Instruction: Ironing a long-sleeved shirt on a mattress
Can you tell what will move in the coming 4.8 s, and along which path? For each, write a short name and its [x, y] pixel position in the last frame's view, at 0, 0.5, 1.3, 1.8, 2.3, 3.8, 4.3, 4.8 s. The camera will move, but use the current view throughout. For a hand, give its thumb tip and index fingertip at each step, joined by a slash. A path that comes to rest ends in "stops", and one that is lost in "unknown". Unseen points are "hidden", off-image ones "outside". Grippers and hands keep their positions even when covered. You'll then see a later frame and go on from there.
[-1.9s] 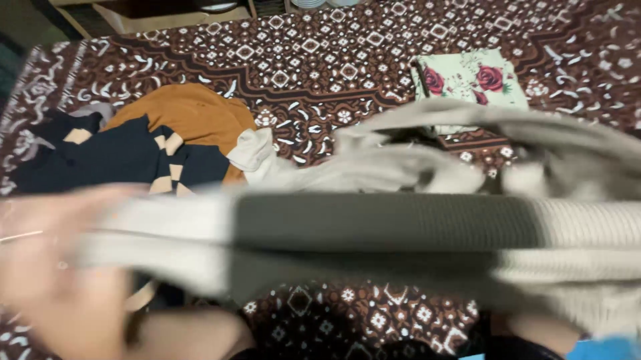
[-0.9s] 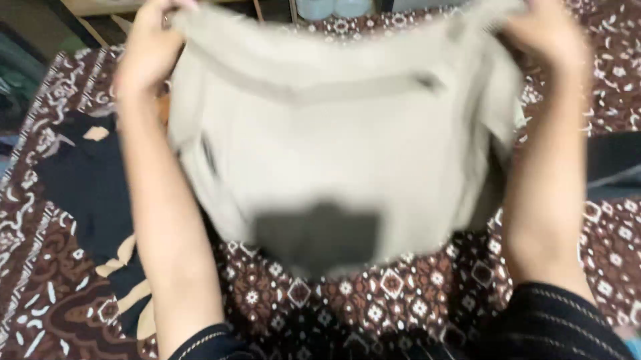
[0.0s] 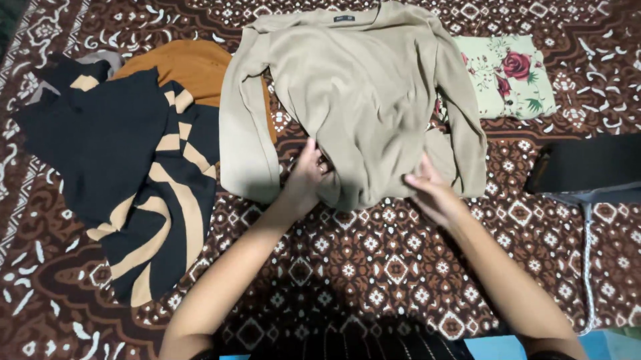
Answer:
beige long-sleeved shirt: [356, 108] [362, 148] [355, 165] [355, 165] [355, 165] [353, 160] [348, 156] [353, 142]
folded pale green rose-print garment: [499, 77] [499, 77] [499, 77] [494, 64] [533, 69] stops
left hand: [316, 133]/[337, 142] [263, 240]/[243, 200] [297, 224]/[291, 189] [303, 188]/[299, 162] [284, 173]/[283, 155] unknown
right hand: [411, 176]/[424, 150] [478, 251]/[489, 204] [499, 119]/[507, 105] [508, 56]/[536, 63] [495, 87]/[522, 106] outside [399, 35]/[400, 25] [401, 27]/outside

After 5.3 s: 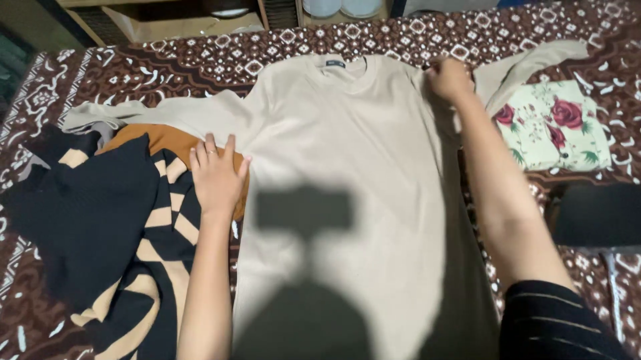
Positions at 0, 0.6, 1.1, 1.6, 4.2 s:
beige long-sleeved shirt: [351, 205] [353, 199] [360, 209] [364, 215] [356, 225]
blue-grey electric iron: [599, 218] [599, 218] [599, 218] [599, 218] [424, 243]
left hand: [248, 154]/[229, 133] [249, 155]/[231, 136] [240, 158]/[220, 138] [260, 292]/[249, 290] unknown
right hand: [430, 70]/[431, 63] [388, 60]/[379, 61] [433, 145]/[446, 149] [505, 285]/[515, 291] [430, 237]/[439, 219]

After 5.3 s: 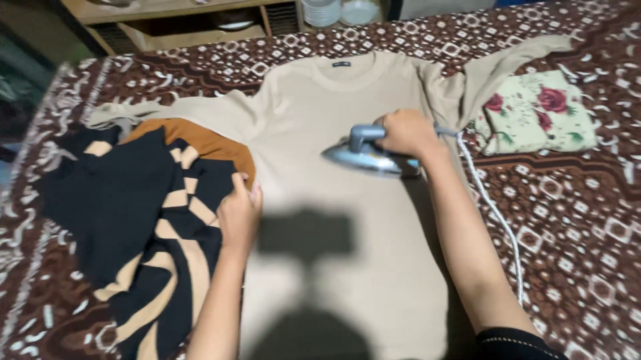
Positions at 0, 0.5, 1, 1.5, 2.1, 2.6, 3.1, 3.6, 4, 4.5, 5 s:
blue-grey electric iron: [376, 152] [394, 180] [407, 167] [400, 163] [401, 161] [346, 192] [324, 149] [364, 293] [317, 192] [370, 312] [414, 193]
left hand: [258, 185]/[246, 179] [258, 188]/[244, 170] [256, 185]/[246, 168] [255, 188]/[244, 170] [260, 190]/[244, 166] [263, 184]/[238, 156] [256, 182]/[246, 159] [261, 183]/[251, 158] [258, 183]/[249, 158] [265, 187]/[256, 164] [266, 188]/[261, 167]
right hand: [376, 141]/[388, 136] [404, 169]/[404, 154] [418, 159]/[416, 139] [404, 145]/[412, 139] [407, 147]/[411, 135] [356, 180]/[352, 165] [330, 138]/[331, 133] [373, 286]/[363, 285] [324, 180]/[330, 175] [396, 308]/[379, 307] [432, 184]/[432, 177]

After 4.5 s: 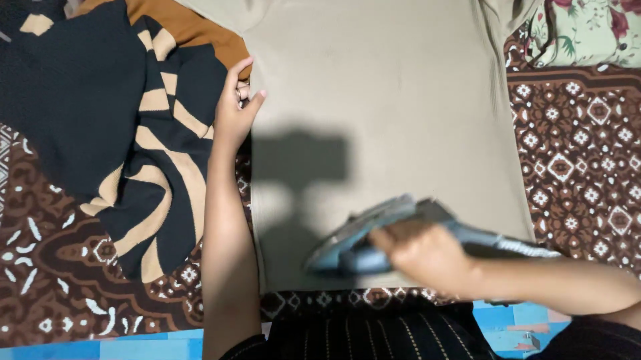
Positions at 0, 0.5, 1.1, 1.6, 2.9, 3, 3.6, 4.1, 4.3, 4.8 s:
blue-grey electric iron: [376, 240] [439, 115] [480, 237] [480, 65] [444, 36] [447, 2] [427, 2] [356, 47] outside [349, 13]
right hand: [400, 236]/[382, 234] [462, 106]/[462, 98] [515, 237]/[512, 239] [508, 49]/[518, 38] [474, 13]/[479, 4] outside outside [368, 21]/[368, 12] outside outside

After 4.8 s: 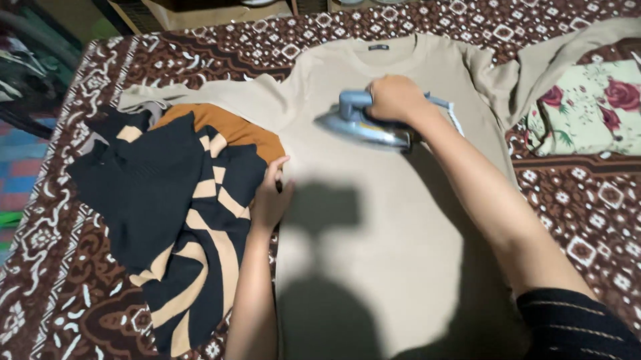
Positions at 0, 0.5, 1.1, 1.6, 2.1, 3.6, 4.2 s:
blue-grey electric iron: [366, 120] [403, 268] [352, 75] [377, 155] [446, 252] [459, 175] [537, 272]
left hand: [291, 182]/[288, 161] [284, 177]/[288, 162] [280, 176]/[286, 162] [282, 178]/[285, 162] [286, 178]/[289, 162] stops
right hand: [374, 109]/[378, 105] [413, 256]/[408, 253] [364, 50]/[363, 48] [385, 141]/[392, 139] [478, 245]/[467, 234] [478, 161]/[482, 158] [571, 261]/[582, 264]

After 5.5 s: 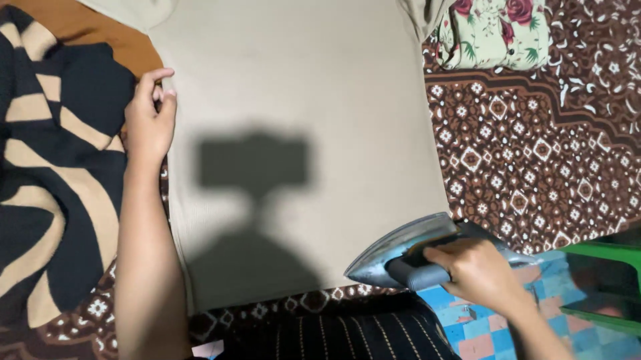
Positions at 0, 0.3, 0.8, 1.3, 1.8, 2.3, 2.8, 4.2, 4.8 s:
blue-grey electric iron: [416, 257] [399, 192] [374, 50] [373, 255] [317, 26] [301, 184] [266, 122] outside [285, 71]
left hand: [168, 94]/[171, 74] [170, 93]/[172, 74] [166, 97]/[167, 74] [168, 95]/[169, 75] [165, 89]/[164, 69] [153, 86]/[155, 74] stops
right hand: [451, 269]/[434, 263] [431, 189]/[428, 178] [389, 35]/[397, 29] [390, 261]/[385, 253] [333, 9]/outside [320, 173]/[322, 171] [278, 103]/[272, 95] outside [297, 60]/[289, 51]

